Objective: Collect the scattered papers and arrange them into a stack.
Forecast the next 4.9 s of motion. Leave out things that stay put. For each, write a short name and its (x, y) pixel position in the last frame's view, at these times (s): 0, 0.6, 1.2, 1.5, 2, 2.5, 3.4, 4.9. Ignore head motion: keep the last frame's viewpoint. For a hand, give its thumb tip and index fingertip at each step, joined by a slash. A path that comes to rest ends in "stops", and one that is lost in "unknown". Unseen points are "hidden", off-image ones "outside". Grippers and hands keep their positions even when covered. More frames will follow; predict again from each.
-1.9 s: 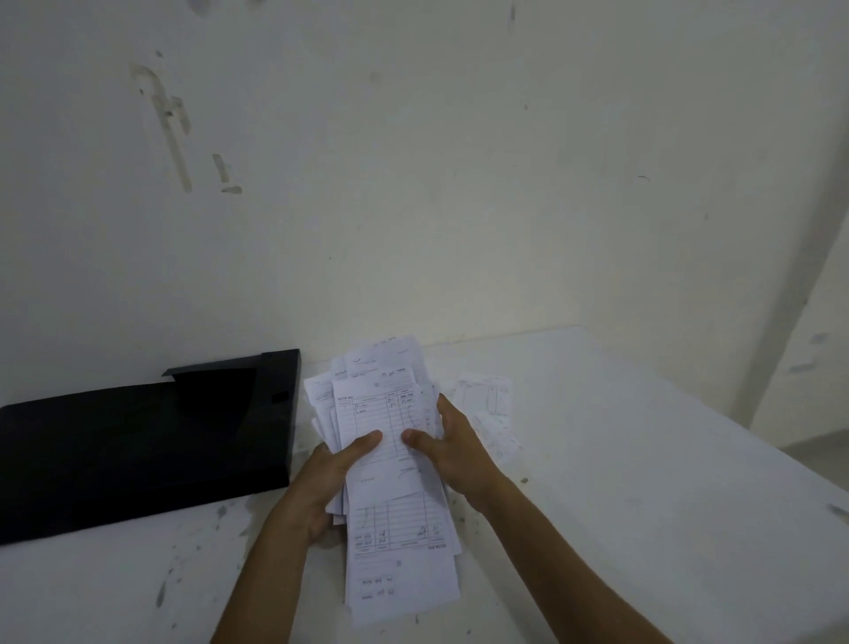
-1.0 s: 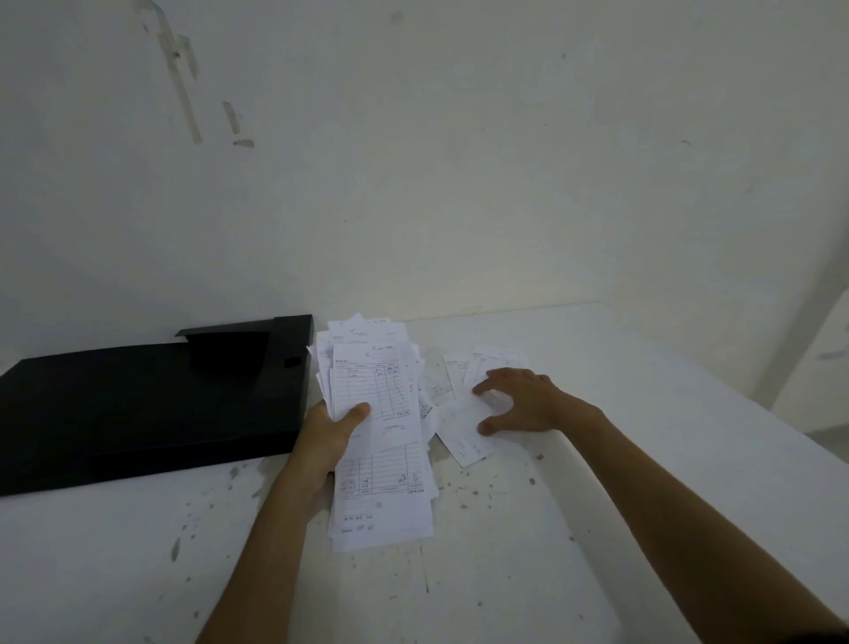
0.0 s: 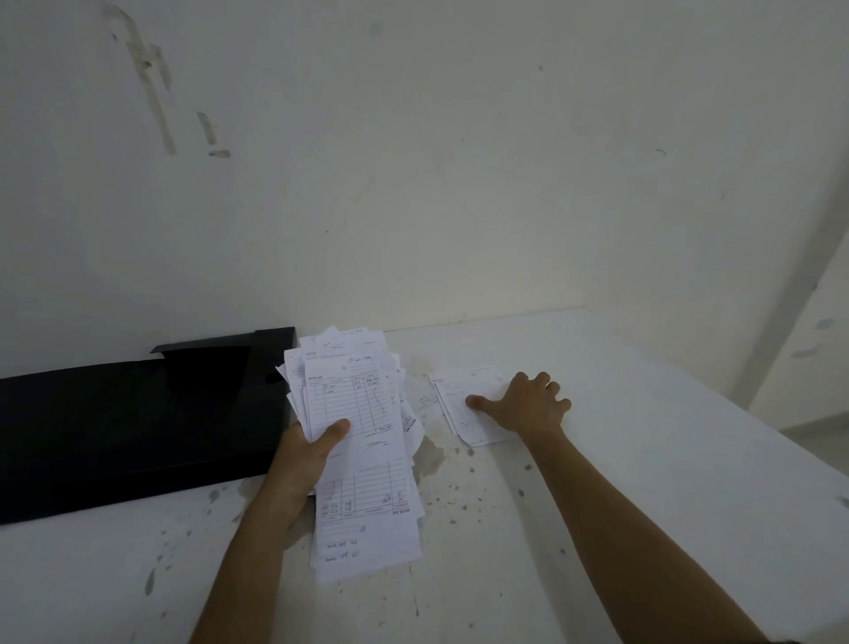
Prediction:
stack of white receipts: (356, 445) (356, 445) (350, 438) (358, 442) (296, 434) (276, 447) (344, 431) (371, 450)
small bunch of white paper slips: (478, 405) (467, 390) (402, 386) (389, 387) hidden hidden hidden hidden
few white paper slips: hidden hidden hidden hidden (400, 404) (385, 392) (426, 385) hidden
left hand: (349, 421)/(347, 406) (348, 422)/(347, 405) (340, 418)/(340, 400) (347, 419)/(341, 399) (287, 398)/(276, 387) (263, 414)/(251, 401) (340, 401)/(335, 386) (362, 472)/(339, 440)
right hand: (471, 397)/(521, 392) (463, 390)/(488, 376) (403, 377)/(406, 364) (416, 363)/(402, 371) (406, 368)/(408, 371) (385, 390)/(428, 383) (436, 412)/(410, 371) (387, 468)/(396, 420)

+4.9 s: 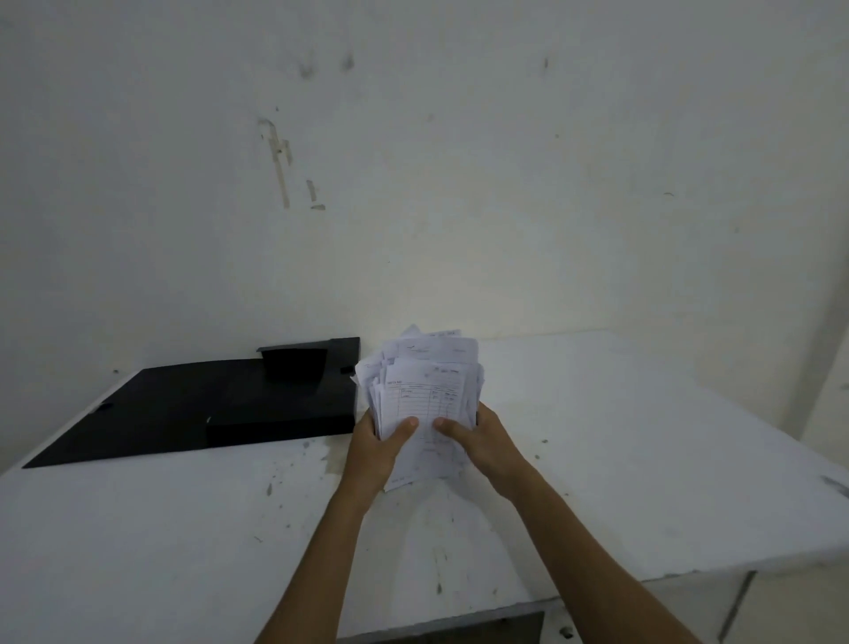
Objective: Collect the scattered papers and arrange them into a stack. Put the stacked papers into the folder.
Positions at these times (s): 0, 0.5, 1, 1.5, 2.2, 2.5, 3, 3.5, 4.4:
stack of white receipts: (422, 405) (427, 409) (428, 404) (428, 421) (444, 397) (447, 434) stops
left hand: (416, 418)/(400, 396) (422, 408)/(399, 384) (430, 393)/(400, 363) (405, 395)/(379, 377) (412, 391)/(392, 377) (423, 429)/(404, 409) (426, 421)/(396, 397) (426, 425)/(403, 399) (418, 415)/(408, 405)
right hand: (433, 417)/(440, 389) (430, 419)/(444, 382) (430, 395)/(447, 361) (444, 426)/(442, 398) (473, 398)/(478, 374) (473, 435)/(478, 408) (469, 427)/(483, 409) (453, 437)/(462, 395) (459, 429)/(479, 392)

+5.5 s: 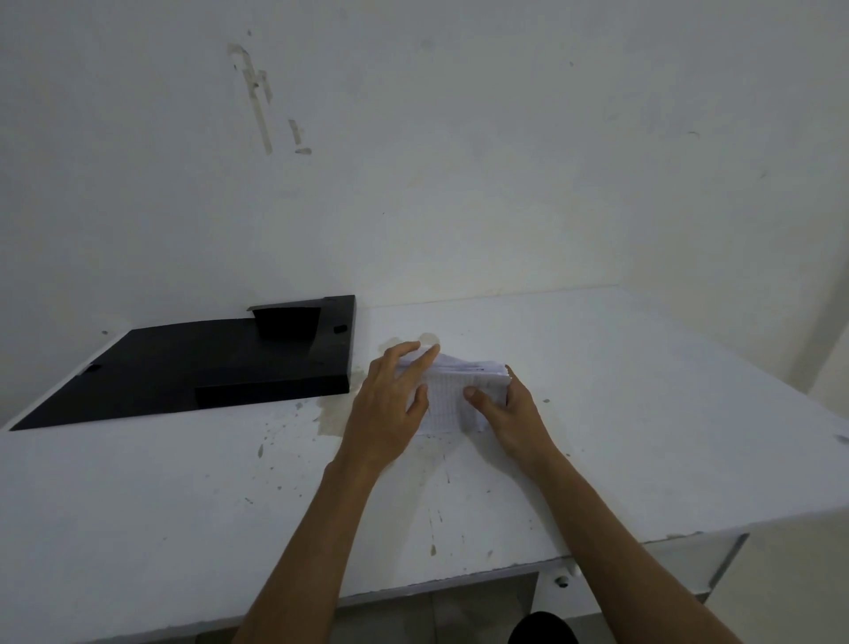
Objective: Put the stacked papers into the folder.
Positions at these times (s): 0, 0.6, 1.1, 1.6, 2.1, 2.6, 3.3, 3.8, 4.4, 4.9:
stack of white receipts: (448, 396) (447, 390) (447, 357) (448, 371) (445, 369) (441, 375) (434, 383) (436, 370) (349, 336) (290, 326)
left hand: (425, 382)/(428, 344) (414, 383)/(399, 359) (433, 322)/(430, 285) (424, 376)/(413, 356) (419, 350)/(409, 335) (428, 371)/(413, 356) (434, 366)/(412, 338) (414, 383)/(409, 354) (324, 336)/(331, 322) (271, 337)/(271, 317)
right hand: (468, 385)/(475, 369) (476, 376)/(477, 361) (461, 348)/(464, 337) (460, 391)/(462, 360) (458, 360)/(468, 335) (453, 355)/(478, 302) (434, 357)/(434, 303) (455, 383)/(458, 364) (366, 334)/(374, 319) (297, 326)/(312, 302)

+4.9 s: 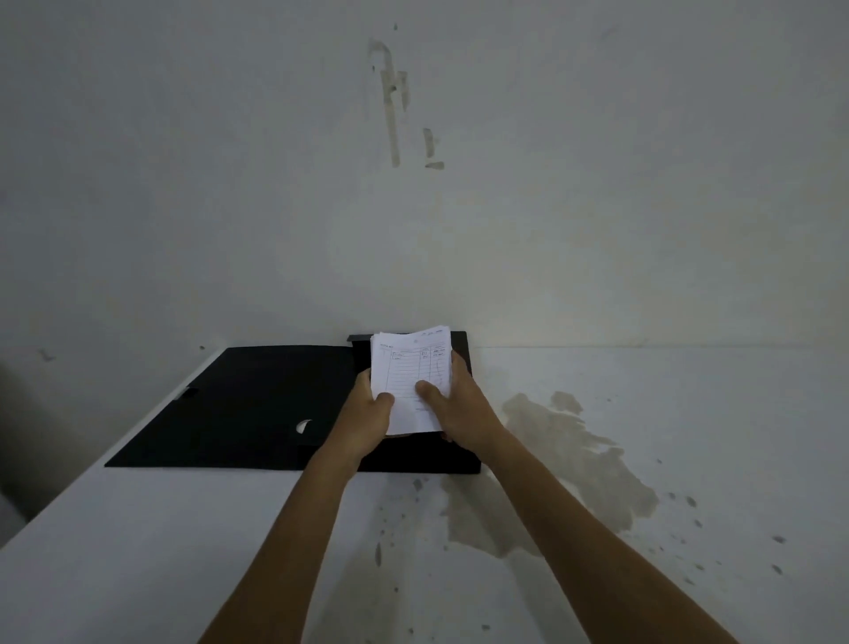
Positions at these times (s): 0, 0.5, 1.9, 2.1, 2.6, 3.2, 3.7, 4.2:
black box folder: (312, 405) (312, 405) (312, 405) (312, 405) (319, 410) (311, 400) (364, 398) (396, 401)
left hand: (390, 393)/(387, 364) (374, 383)/(368, 376) (234, 424)/(215, 412) (202, 438)/(143, 432) (182, 413)/(149, 428) (151, 372)/(97, 370) (256, 325)/(269, 319) (404, 416)/(389, 385)
right hand: (420, 381)/(435, 348) (453, 383)/(469, 368) (355, 430)/(380, 396) (352, 431)/(382, 396) (352, 432)/(385, 392) (362, 416)/(392, 383) (460, 412)/(474, 389) (487, 382)/(479, 374)

